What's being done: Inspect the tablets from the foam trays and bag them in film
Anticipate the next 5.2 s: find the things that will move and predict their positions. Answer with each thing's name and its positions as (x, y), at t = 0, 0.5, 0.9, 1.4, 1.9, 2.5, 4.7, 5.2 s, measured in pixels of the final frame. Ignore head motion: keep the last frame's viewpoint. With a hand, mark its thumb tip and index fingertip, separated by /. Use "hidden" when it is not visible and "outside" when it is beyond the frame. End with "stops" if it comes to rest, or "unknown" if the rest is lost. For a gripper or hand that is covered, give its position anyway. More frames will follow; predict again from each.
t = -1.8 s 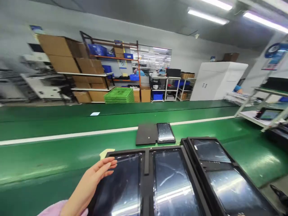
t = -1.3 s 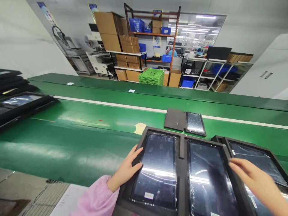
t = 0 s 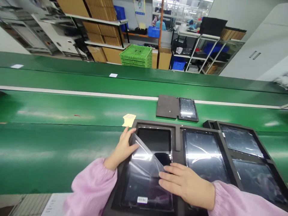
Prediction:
dark gray tablet: (151, 167) (151, 167) (151, 167) (151, 167) (151, 167) (151, 167) hidden (158, 182)
dark gray tablet: (206, 161) (206, 161) (206, 161) (206, 161) (206, 161) (206, 161) (151, 180) outside
black foam tray: (179, 165) (180, 172) (177, 169) (186, 168) stops
clear plastic film: (146, 171) (154, 134) (147, 172) (153, 156) (153, 156) (153, 156) hidden hidden
clear plastic film: (206, 161) (206, 161) (206, 161) (206, 161) (227, 163) (251, 185) (148, 196) (149, 208)
left hand: (137, 143)/(135, 130) (141, 135)/(132, 119) (141, 135)/(135, 120) (193, 207)/(200, 191) (179, 161)/(176, 165) (195, 196)/(190, 197) (134, 151)/(128, 137) (126, 200)/(132, 174)
right hand: (173, 181)/(161, 180) (165, 131)/(163, 134) outside/(164, 215) (213, 135)/(211, 134) (232, 138)/(227, 132) (220, 145)/(220, 133) (164, 161)/(162, 156) outside/(171, 171)

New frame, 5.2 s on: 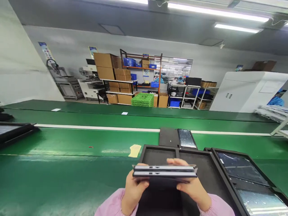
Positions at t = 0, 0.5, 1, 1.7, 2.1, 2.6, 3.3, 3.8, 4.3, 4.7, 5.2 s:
dark gray tablet: (165, 168) (166, 188) (163, 137) (167, 165) (168, 164) (169, 167) (177, 169) (177, 170) (174, 181) (172, 182) (179, 172)
dark gray tablet: (165, 175) (168, 197) (164, 176) (163, 166) (165, 164) (165, 168) (172, 170) (172, 170) (169, 182) (167, 183) (175, 172)
left hand: (148, 182)/(148, 173) (146, 201)/(149, 186) (146, 148)/(149, 150) (162, 143)/(163, 138) (164, 142)/(164, 138) (164, 146)/(164, 137) (170, 149)/(170, 139) (171, 150)/(169, 138) (167, 147)/(165, 136) (164, 177)/(163, 158) (167, 143)/(172, 136)
right hand: (178, 187)/(172, 166) (181, 202)/(172, 183) (175, 179)/(172, 175) (165, 141)/(164, 138) (166, 142)/(164, 139) (166, 145)/(164, 139) (174, 161)/(170, 143) (173, 150)/(170, 140) (168, 147)/(166, 137) (173, 166)/(170, 154) (176, 138)/(172, 130)

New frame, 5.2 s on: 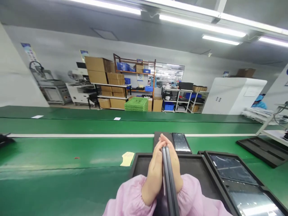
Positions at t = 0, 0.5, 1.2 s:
dark gray tablet: (171, 180) (172, 177) (183, 164)
dark gray tablet: (166, 180) (166, 177) (175, 174)
left hand: (159, 150)/(164, 141) (158, 145)/(163, 142) (166, 143)/(164, 147)
right hand: (168, 144)/(163, 136) (165, 143)/(162, 135) (171, 146)/(167, 142)

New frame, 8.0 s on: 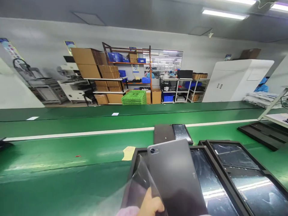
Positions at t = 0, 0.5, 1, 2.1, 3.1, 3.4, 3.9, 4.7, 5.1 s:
dark gray tablet: hidden (168, 175) (159, 178) (162, 187) hidden hidden hidden hidden hidden
dark gray tablet: (234, 156) (234, 156) (234, 156) (178, 157) (149, 192) stops
dark gray tablet: (261, 195) (261, 195) (261, 195) (241, 190) (198, 185) stops
black foam tray: (247, 172) (247, 172) (247, 172) (210, 174) (175, 192) (176, 194) (176, 194) (177, 188) (176, 190)
clear plastic film: (133, 192) (165, 166) (163, 176) hidden hidden hidden hidden hidden hidden
clear plastic film: hidden hidden hidden (174, 158) (150, 195) (150, 195) (144, 200) (150, 186) (150, 177)
clear plastic film: hidden hidden hidden (234, 191) (196, 182) stops
left hand: (160, 207)/(161, 191) (155, 184)/(159, 182) (124, 165)/(119, 153) (152, 152)/(159, 143) (134, 189)/(135, 178) (134, 191)/(134, 178) (133, 192)/(132, 177) (139, 169)/(133, 157) (138, 169)/(133, 158)

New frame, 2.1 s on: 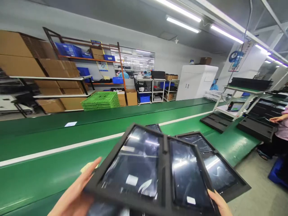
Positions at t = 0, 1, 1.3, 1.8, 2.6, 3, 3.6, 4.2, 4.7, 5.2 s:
dark gray tablet: (135, 163) (107, 213) stops
dark gray tablet: (189, 177) (160, 184) stops
black foam tray: (166, 171) (140, 199) (142, 201) (142, 201) (142, 194) (140, 197) (136, 194) stops
clear plastic film: (135, 163) (109, 215) (109, 215) outside (110, 205) (109, 194) (107, 211) stops
clear plastic film: (189, 177) (159, 181) (159, 181) (159, 181) (159, 181) (159, 181) (159, 181) (136, 164) (159, 190) (164, 192)
left hand: (92, 169)/(109, 154) outside/(88, 204) outside/(87, 204) outside/(83, 204) (94, 190)/(89, 176) (93, 189)/(88, 177) outside/(163, 215) (115, 175)/(115, 180) outside outside
right hand: (207, 190)/(202, 187) (168, 163)/(168, 159) (130, 160)/(129, 161) outside (117, 191)/(119, 195) (114, 215)/(116, 210) (165, 157)/(162, 153) (182, 156)/(182, 153) (167, 181)/(163, 170) (174, 181)/(176, 174)

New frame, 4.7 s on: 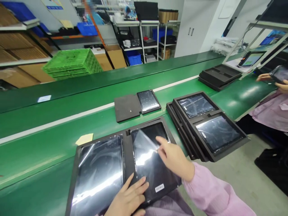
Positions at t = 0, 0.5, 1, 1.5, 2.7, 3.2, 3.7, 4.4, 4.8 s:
dark gray tablet: (99, 177) (99, 177) (107, 176) (87, 189) (108, 182) (112, 199) (99, 144) (126, 160) (121, 165)
dark gray tablet: (155, 159) (155, 159) (154, 158) (120, 169) outside outside (97, 179) (109, 170) (102, 175)
clear plastic film: (99, 177) (99, 177) (106, 176) (87, 190) hidden hidden hidden hidden hidden
clear plastic film: (152, 161) (158, 158) (150, 161) (114, 175) hidden hidden (95, 181) hidden hidden
left hand: (144, 208)/(146, 202) (140, 201)/(144, 187) (78, 187)/(81, 181) outside/(48, 200) outside unknown
right hand: (160, 153)/(155, 142) (169, 150)/(172, 142) (154, 152)/(159, 146) (113, 164)/(124, 154) outside/(100, 199) outside/(104, 213) (112, 193)/(118, 184) (94, 144)/(101, 139) (87, 147)/(92, 138)

